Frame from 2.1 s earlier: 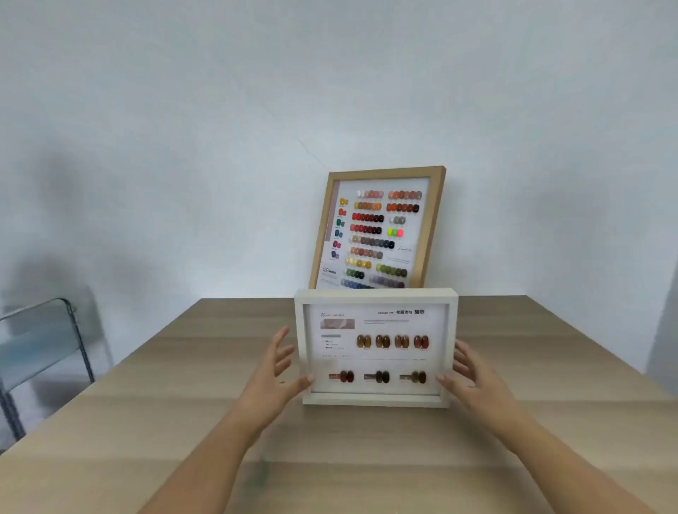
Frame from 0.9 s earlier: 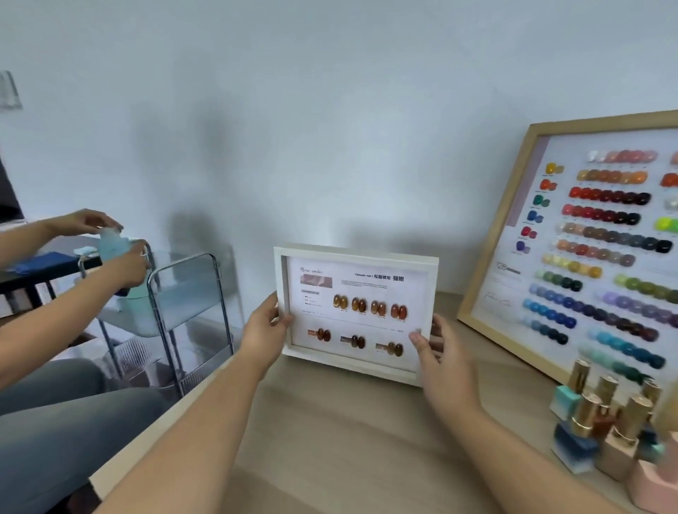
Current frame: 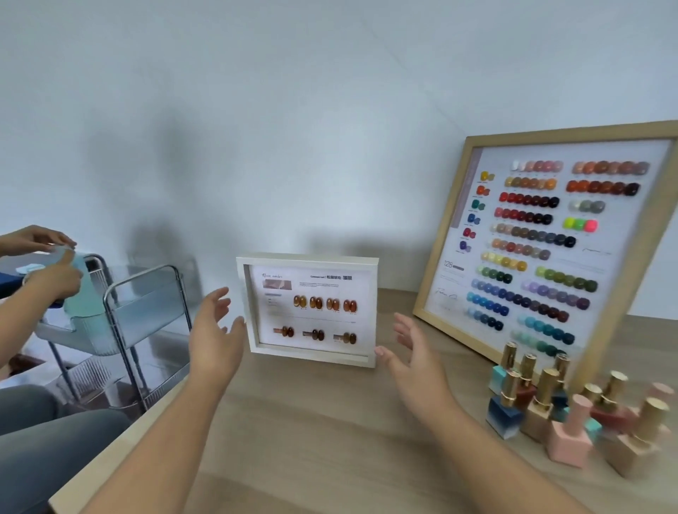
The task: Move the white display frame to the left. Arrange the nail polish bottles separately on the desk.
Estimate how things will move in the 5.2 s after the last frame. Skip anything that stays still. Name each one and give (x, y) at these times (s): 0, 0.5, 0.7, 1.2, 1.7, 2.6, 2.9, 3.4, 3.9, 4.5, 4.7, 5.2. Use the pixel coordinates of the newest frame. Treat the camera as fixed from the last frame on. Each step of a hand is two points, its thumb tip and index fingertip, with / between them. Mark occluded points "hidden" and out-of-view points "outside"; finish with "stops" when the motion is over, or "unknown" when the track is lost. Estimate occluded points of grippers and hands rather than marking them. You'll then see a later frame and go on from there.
pink nail polish bottle: (571, 437) (571, 437) (571, 437) (598, 443) outside outside stops
tan nail polish bottle: (637, 445) (637, 445) (637, 445) (643, 438) outside outside stops
pink nail polish bottle: (655, 403) (655, 403) (655, 403) (655, 403) (655, 403) (655, 403) (655, 403) outside outside outside stops
dark blue nail polish bottle: (506, 409) (506, 409) (506, 409) (506, 409) (506, 409) (506, 409) (506, 409) (665, 420) outside outside stops
left hand: (239, 317)/(229, 288) (546, 418)/(546, 392) (608, 456)/(577, 407) (621, 456)/(594, 441) outside outside (552, 419)/(492, 366) outside outside outside (656, 455)/(659, 431) (558, 425)/(539, 414)
right hand: (375, 347)/(392, 311) outside outside (620, 453)/(634, 424) outside outside (651, 451)/(647, 394) outside outside outside outside (604, 427)/(613, 407)

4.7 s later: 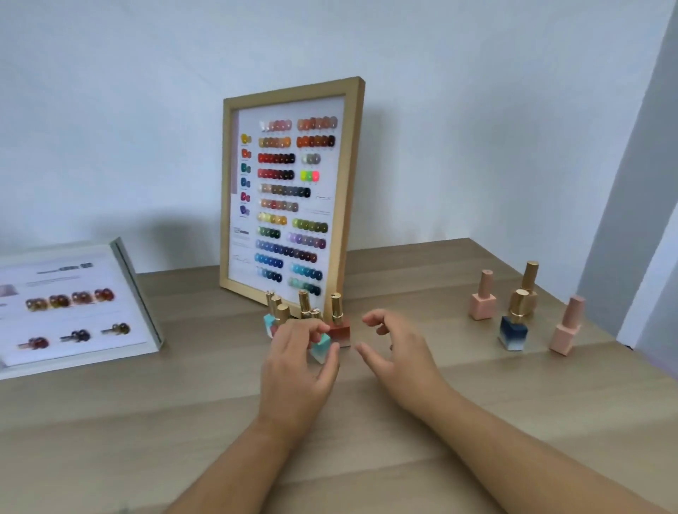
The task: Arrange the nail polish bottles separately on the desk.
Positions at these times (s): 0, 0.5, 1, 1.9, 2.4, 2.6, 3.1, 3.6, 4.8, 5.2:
tan nail polish bottle: (283, 315) (284, 331) (279, 321) (475, 319) stops
red nail polish bottle: (339, 325) (332, 324) (383, 322) (555, 350) stops
red nail polish bottle: (275, 321) (275, 321) (275, 321) (275, 321) (275, 321) (275, 321) (279, 325) (402, 326) (508, 347) (508, 347)
turquoise nail polish bottle: (319, 341) (319, 341) (319, 341) (319, 341) (319, 341) (319, 341) (315, 337) (472, 355) (600, 369) (600, 369)
left hand: (333, 347)/(326, 329) (292, 347)/(278, 344) (286, 338)/(280, 343) (482, 333)/(465, 317) (301, 344)/(295, 334) (273, 349)/(252, 327) (288, 328)/(274, 320) (413, 343)/(411, 330) (359, 317)/(352, 307) (276, 337)/(249, 320)
right hand: (354, 344)/(359, 320) (329, 337)/(330, 320) (380, 335)/(378, 319) (557, 357)/(583, 329) (343, 343)/(348, 321) (301, 354)/(319, 330) (308, 345)/(318, 338) (460, 362)/(470, 352) (415, 350)/(421, 341) (294, 339)/(310, 319)

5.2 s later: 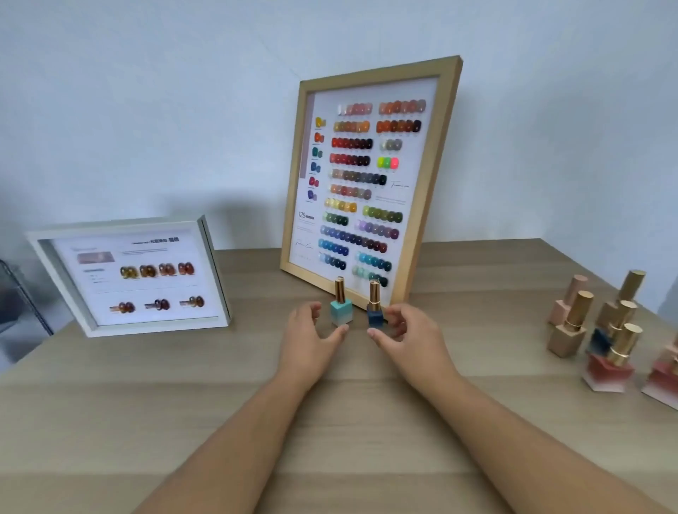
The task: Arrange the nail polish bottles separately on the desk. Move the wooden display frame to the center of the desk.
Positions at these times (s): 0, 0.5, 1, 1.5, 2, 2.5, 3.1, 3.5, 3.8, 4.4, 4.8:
wooden display frame: (364, 185) (364, 185) (364, 185) (364, 185) (364, 185) (364, 185) (365, 194) (358, 190) (357, 171) (354, 178) (357, 182)
turquoise nail polish bottle: (341, 304) (339, 303) (438, 317) (566, 349) (570, 348) (570, 348) hidden hidden hidden hidden hidden
dark blue nail polish bottle: (375, 309) (373, 310) (504, 354) (677, 403) outside outside hidden hidden hidden hidden hidden
left hand: (346, 325)/(318, 305) (345, 314)/(337, 309) (440, 337)/(437, 325) (566, 363)/(562, 349) (545, 344)/(529, 325) (349, 231)/(332, 216) (290, 206)/(293, 209) (280, 213)/(281, 210) (283, 205)/(280, 202) (289, 208)/(283, 207) (290, 222)/(281, 212)
right hand: (367, 329)/(382, 311) (368, 315)/(381, 322) (493, 370)/(508, 376) (655, 408)/(677, 422) (642, 387)/(670, 397) (438, 237)/(453, 220) (399, 233)/(407, 223) (422, 218)/(418, 212) (432, 194)/(424, 192) (423, 192)/(418, 190) (424, 205)/(419, 200)

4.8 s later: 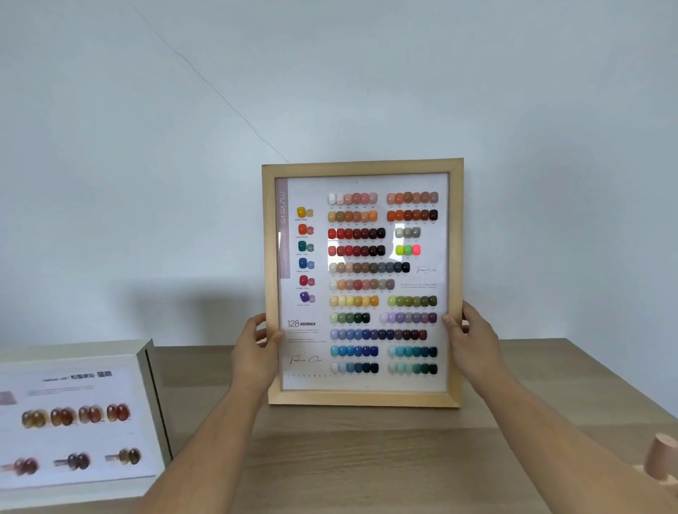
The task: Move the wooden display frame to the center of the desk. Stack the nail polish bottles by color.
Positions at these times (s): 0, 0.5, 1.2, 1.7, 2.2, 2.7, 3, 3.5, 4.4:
wooden display frame: (363, 283) (364, 287) (361, 277) (362, 271) (359, 267) (358, 265) (357, 264) (349, 268) (349, 268)
left hand: (280, 327)/(270, 313) (279, 363)/(266, 340) (285, 345)/(276, 325) (287, 352)/(279, 329) (288, 354)/(275, 326) (286, 351)/(277, 313) (286, 351)/(276, 314) (300, 365)/(272, 328) outside
right hand: (445, 311)/(439, 305) (447, 357)/(459, 335) (436, 334)/(451, 315) (440, 350)/(450, 328) (437, 350)/(448, 324) (437, 348)/(446, 309) (437, 348)/(449, 311) (435, 357)/(452, 320) outside

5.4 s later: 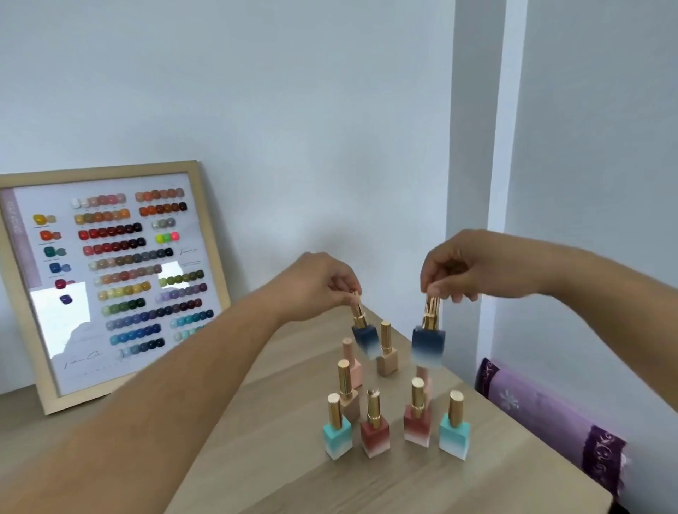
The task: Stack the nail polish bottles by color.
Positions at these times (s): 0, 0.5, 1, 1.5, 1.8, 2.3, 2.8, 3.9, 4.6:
dark blue nail polish bottle: (364, 331) (337, 300) (341, 307) (347, 307) (355, 301) (356, 301) (351, 298) stops
dark blue nail polish bottle: (429, 338) (370, 295) (367, 308) (364, 309) (364, 309) stops
left hand: (357, 300)/(359, 297) (339, 284)/(334, 285) (347, 289)/(338, 291) (345, 315)/(347, 306) (354, 318)/(354, 304) (363, 317)/(354, 299) (359, 313)/(343, 295) (350, 411)/(350, 389) (391, 395)/(381, 386)
right hand: (426, 291)/(426, 295) (371, 275)/(368, 277) (363, 289)/(359, 290) (369, 313)/(363, 304) (369, 313)/(366, 304) (367, 316)/(362, 304) (367, 307)/(366, 296) (424, 393)/(422, 379) (402, 401)/(400, 389)

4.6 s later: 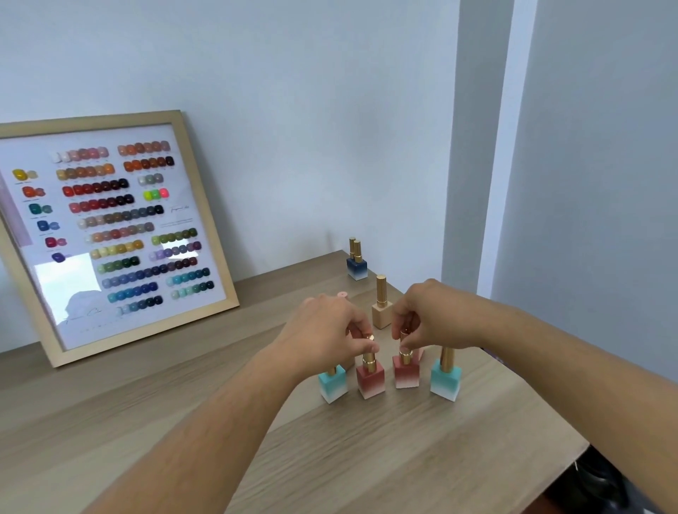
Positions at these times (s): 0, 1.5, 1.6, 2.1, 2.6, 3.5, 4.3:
red nail polish bottle: (406, 365) (365, 274) (365, 274) (365, 274) (365, 274) (362, 262) (360, 262)
red nail polish bottle: (370, 373) (341, 278) (341, 279) (339, 280) (338, 277) (345, 265) (347, 264)
dark blue nail polish bottle: (358, 264) (358, 264) (358, 263) (355, 265) (353, 251) stops
left hand: (384, 343)/(375, 336) (347, 264)/(343, 259) (349, 273)/(342, 264) (346, 283)/(344, 275) (342, 281)/(340, 271) (353, 274)/(340, 260) (356, 271)/(336, 257)
right hand: (396, 349)/(393, 339) (355, 239)/(362, 241) (353, 235)/(363, 239) (346, 250)/(356, 248) (342, 229)/(355, 230) (363, 273)/(360, 255) (360, 274)/(359, 258)

